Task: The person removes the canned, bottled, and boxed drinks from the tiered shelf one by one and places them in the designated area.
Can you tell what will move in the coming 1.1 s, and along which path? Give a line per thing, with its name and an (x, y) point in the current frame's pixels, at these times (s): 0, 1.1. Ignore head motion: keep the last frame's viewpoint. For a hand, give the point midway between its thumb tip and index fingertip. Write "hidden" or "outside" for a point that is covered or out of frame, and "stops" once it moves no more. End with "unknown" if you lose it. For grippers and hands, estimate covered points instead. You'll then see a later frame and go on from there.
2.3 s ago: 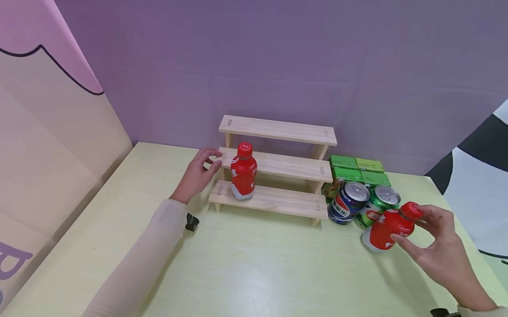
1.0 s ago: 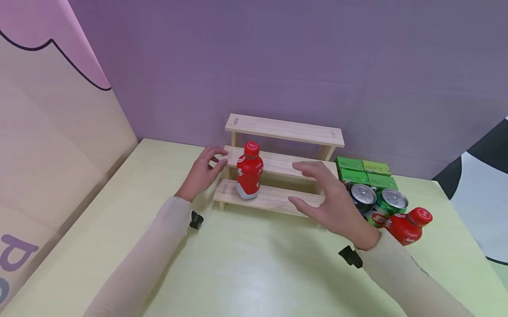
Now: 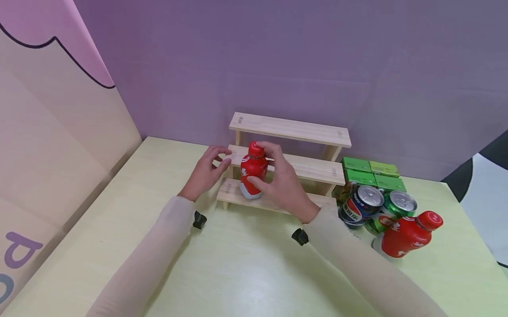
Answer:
red drink bottle: (253, 171) (320, 203)
right hand: (262, 162) (336, 193)

